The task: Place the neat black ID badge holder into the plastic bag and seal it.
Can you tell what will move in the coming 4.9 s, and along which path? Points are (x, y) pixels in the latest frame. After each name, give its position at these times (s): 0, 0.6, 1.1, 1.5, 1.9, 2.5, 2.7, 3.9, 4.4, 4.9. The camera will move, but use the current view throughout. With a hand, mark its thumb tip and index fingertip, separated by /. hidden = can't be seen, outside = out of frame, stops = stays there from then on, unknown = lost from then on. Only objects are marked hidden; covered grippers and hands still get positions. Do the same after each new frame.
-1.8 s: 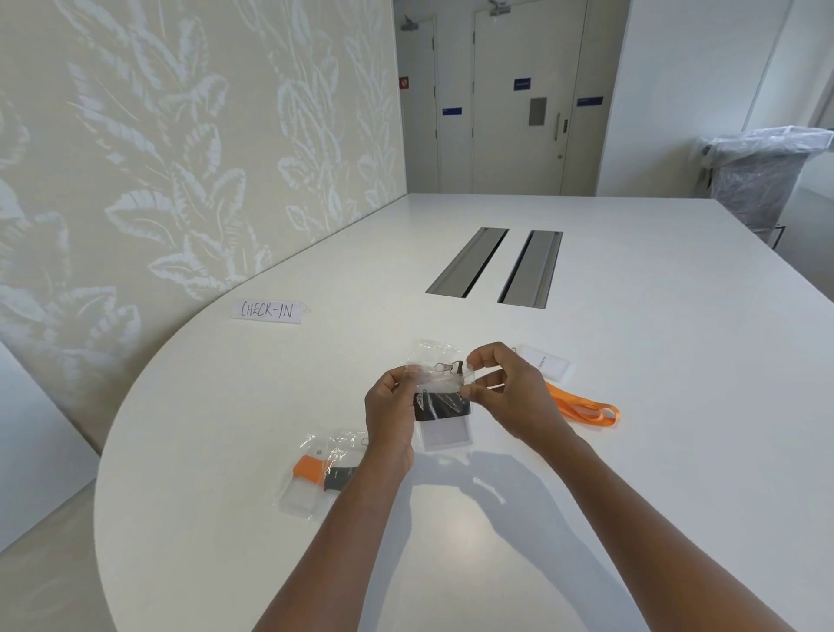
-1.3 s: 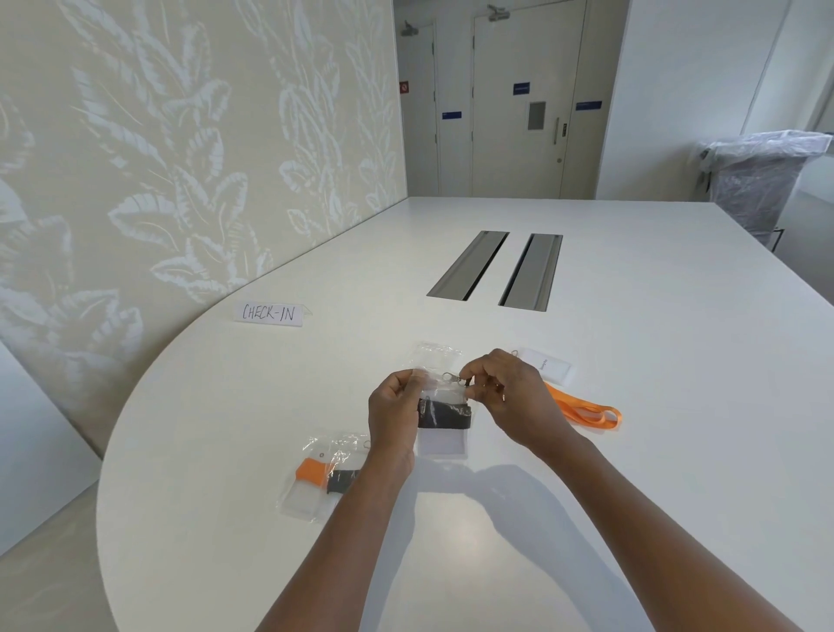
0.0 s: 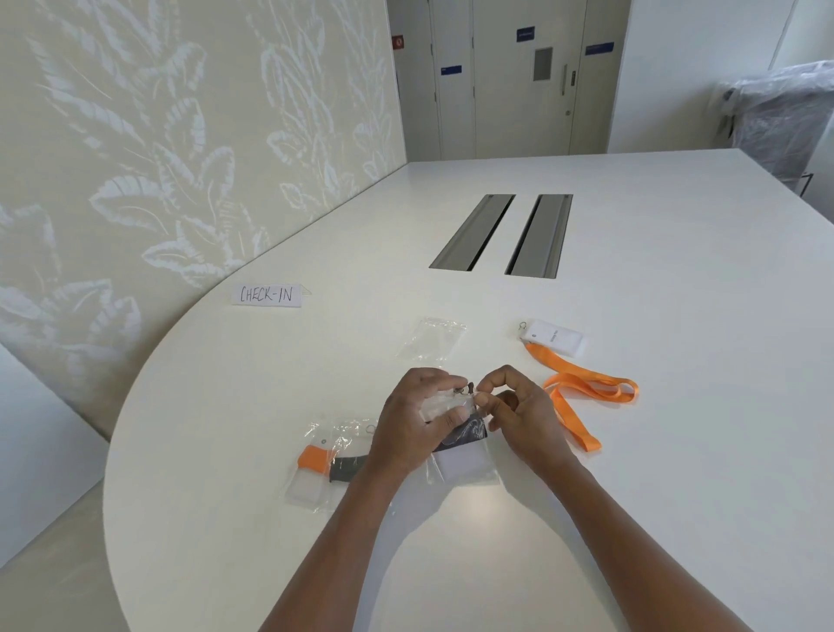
clear plastic bag with black ID badge holder: (460, 437) (474, 450) (485, 459) (485, 466) (484, 465) (482, 455) (474, 440) (481, 407) (467, 411) (474, 412)
left hand: (467, 406)/(464, 383) (482, 415)/(470, 405) (483, 401)/(470, 408) (484, 424)/(470, 418) (480, 408)/(475, 415) (480, 406)/(477, 408) (461, 393)/(456, 394) (469, 368)/(472, 369) (468, 362)/(463, 367) (471, 358)/(471, 367)
right hand: (478, 397)/(483, 399) (487, 399)/(488, 401) (488, 397)/(491, 397) (484, 405)/(481, 407) (490, 404)/(487, 406) (501, 398)/(495, 399) (503, 390)/(500, 394) (493, 358)/(491, 371) (475, 377)/(479, 376) (484, 377)/(489, 382)

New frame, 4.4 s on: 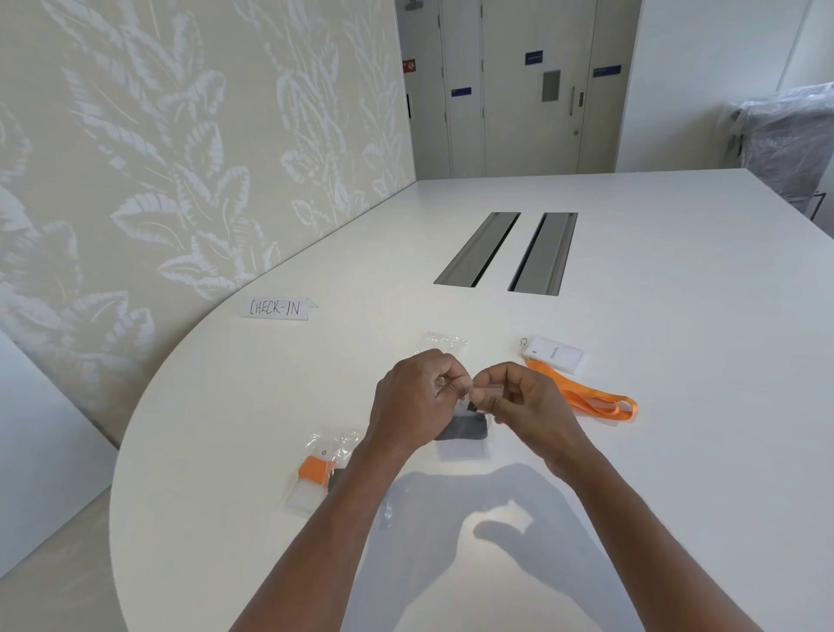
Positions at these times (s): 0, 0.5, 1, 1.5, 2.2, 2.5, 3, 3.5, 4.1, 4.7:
clear plastic bag with black ID badge holder: (463, 425) (470, 425) (460, 441) (460, 440) (468, 429) (461, 427) (456, 431) (450, 432) (454, 448) (455, 447)
left hand: (465, 376)/(460, 381) (468, 372)/(468, 382) (462, 376)/(460, 387) (462, 383)/(463, 387) (461, 378)/(465, 376) (455, 372)/(460, 371) (449, 371)/(460, 373) (452, 363)/(459, 367) (458, 380)/(462, 385) (458, 394)/(460, 399)
right hand: (470, 391)/(475, 390) (481, 391)/(485, 397) (484, 402)/(482, 403) (478, 394)/(480, 392) (483, 392)/(480, 380) (476, 396)/(478, 385) (473, 399)/(462, 383) (468, 390)/(462, 388) (468, 401)/(470, 403) (475, 397)/(477, 410)

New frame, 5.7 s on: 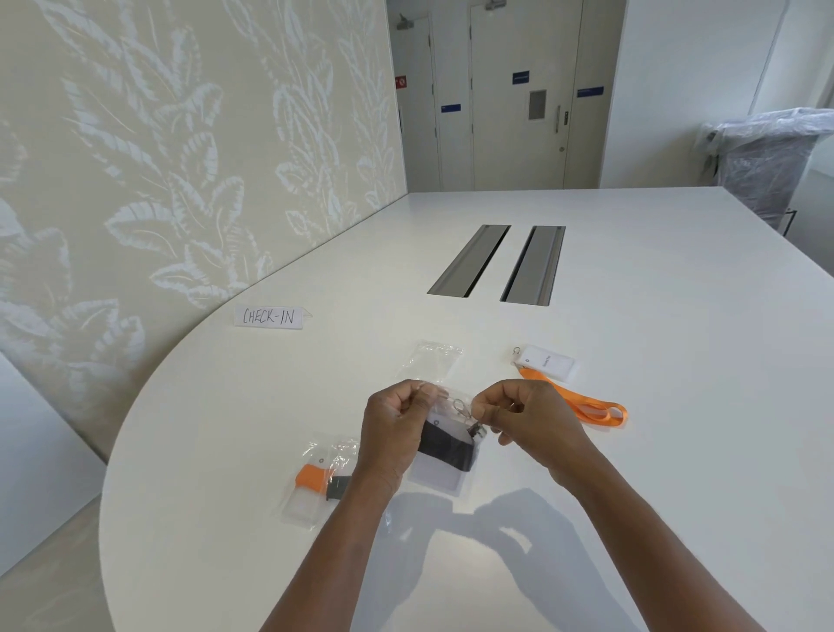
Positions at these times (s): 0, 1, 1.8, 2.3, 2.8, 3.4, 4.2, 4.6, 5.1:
clear plastic bag with black ID badge holder: (444, 444) (455, 452) (453, 456) (462, 460) (460, 461) (461, 465) (460, 470) (456, 470) (454, 476)
left hand: (428, 384)/(444, 393) (455, 401)/(456, 396) (454, 415)/(446, 388) (461, 462)/(437, 408) (457, 463)/(437, 411) (458, 466)/(440, 412) (436, 426)/(448, 421) (431, 421)/(443, 422) (438, 423)/(449, 433)
right hand: (473, 411)/(476, 414) (467, 400)/(469, 409) (473, 428)/(478, 424) (472, 430)/(469, 411) (471, 433)/(457, 415) (468, 434)/(456, 420) (453, 427)/(454, 426) (454, 427)/(456, 417) (459, 432)/(458, 441)

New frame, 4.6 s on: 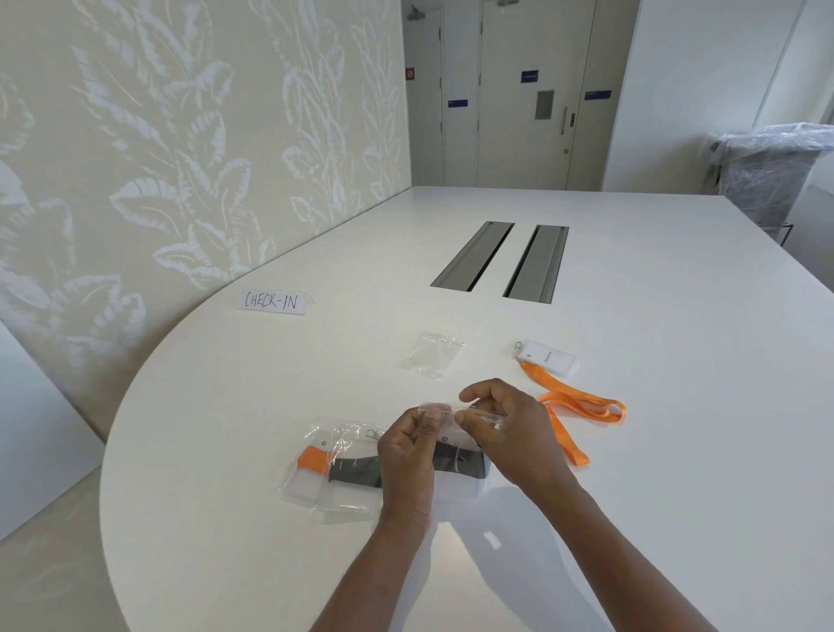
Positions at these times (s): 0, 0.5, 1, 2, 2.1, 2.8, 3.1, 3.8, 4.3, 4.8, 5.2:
clear plastic bag with black ID badge holder: (460, 456) (458, 462) (457, 462) (455, 448) (456, 450) (456, 457) (457, 452) (454, 461) (458, 468) (452, 428) (454, 432)
left hand: (438, 407)/(449, 409) (444, 409)/(454, 420) (433, 412)/(455, 418) (447, 394)/(448, 395) (449, 395)/(450, 396) (450, 400)/(453, 401) (454, 398)/(455, 401) (449, 414)/(450, 403) (451, 424)/(442, 394) (454, 427)/(442, 395) (454, 435)/(441, 399)
right hand: (460, 414)/(462, 404) (465, 420)/(463, 428) (466, 418)/(464, 427) (472, 398)/(476, 413) (473, 399)/(476, 415) (471, 407)/(473, 420) (474, 404)/(480, 418) (477, 414)/(473, 417) (471, 417)/(473, 421) (476, 410)/(476, 408) (469, 423)/(467, 394)

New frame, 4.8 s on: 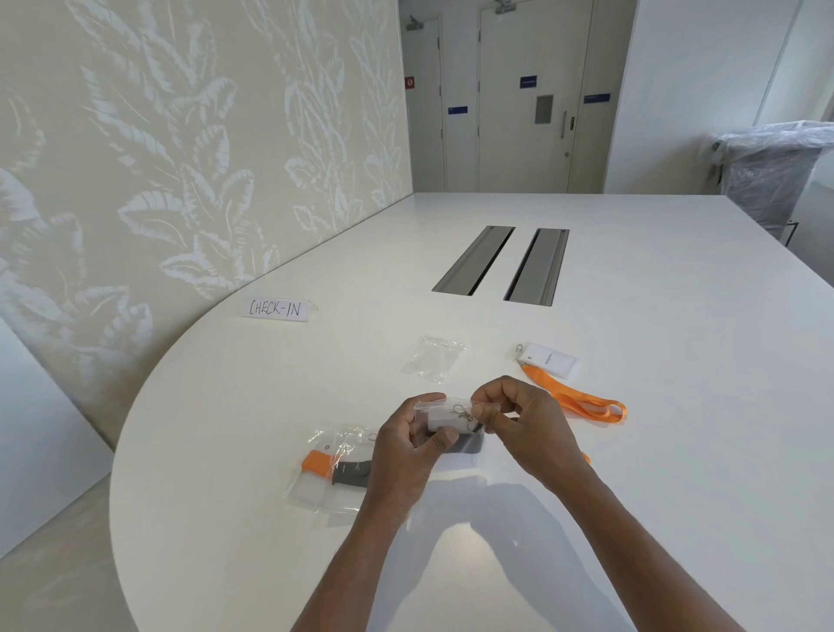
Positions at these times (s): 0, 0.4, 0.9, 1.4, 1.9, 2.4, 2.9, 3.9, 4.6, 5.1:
clear plastic bag with black ID badge holder: (452, 430) (454, 434) (449, 435) (395, 447) (352, 438) (346, 425) (343, 430) (350, 444) stops
left hand: (454, 429)/(442, 398) (454, 437)/(442, 401) (449, 433)/(429, 392) (373, 408)/(370, 394) (339, 388)/(343, 394) (339, 377)/(343, 380) (334, 376)/(345, 378) (355, 380)/(358, 392) (361, 390)/(356, 375) (363, 393)/(357, 376)
right hand: (475, 412)/(475, 410) (468, 425)/(466, 396) (463, 413)/(472, 381) (405, 427)/(417, 401) (372, 404)/(378, 394) (370, 407)/(367, 395) (359, 421)/(357, 395) (370, 410)/(368, 416) (366, 402)/(371, 412) (381, 399)/(380, 416)

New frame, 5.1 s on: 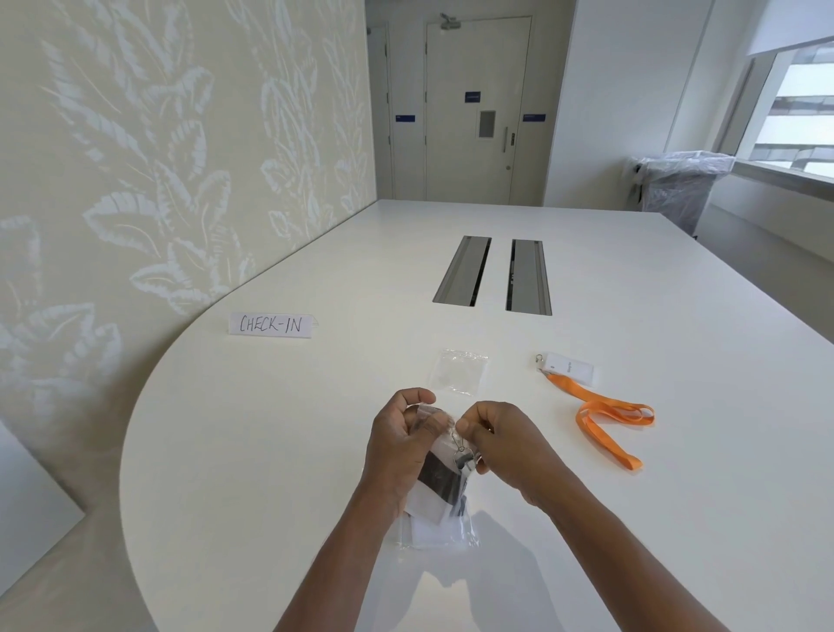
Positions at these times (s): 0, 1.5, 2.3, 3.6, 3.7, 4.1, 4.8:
clear plastic bag with black ID badge holder: (440, 473) (441, 465) (441, 464) (442, 467) (441, 465) (433, 462) (449, 453)
left hand: (447, 417)/(436, 399) (445, 410)/(445, 426) (445, 409)/(444, 424) (440, 410)/(443, 426) (436, 409)/(440, 420) (425, 407)/(421, 424) (422, 400)/(430, 403)
right hand: (460, 421)/(465, 439) (461, 435)/(463, 425) (458, 423)/(460, 425) (473, 428)/(474, 440) (474, 429)/(473, 441) (464, 423)/(465, 435) (471, 408)/(474, 424)

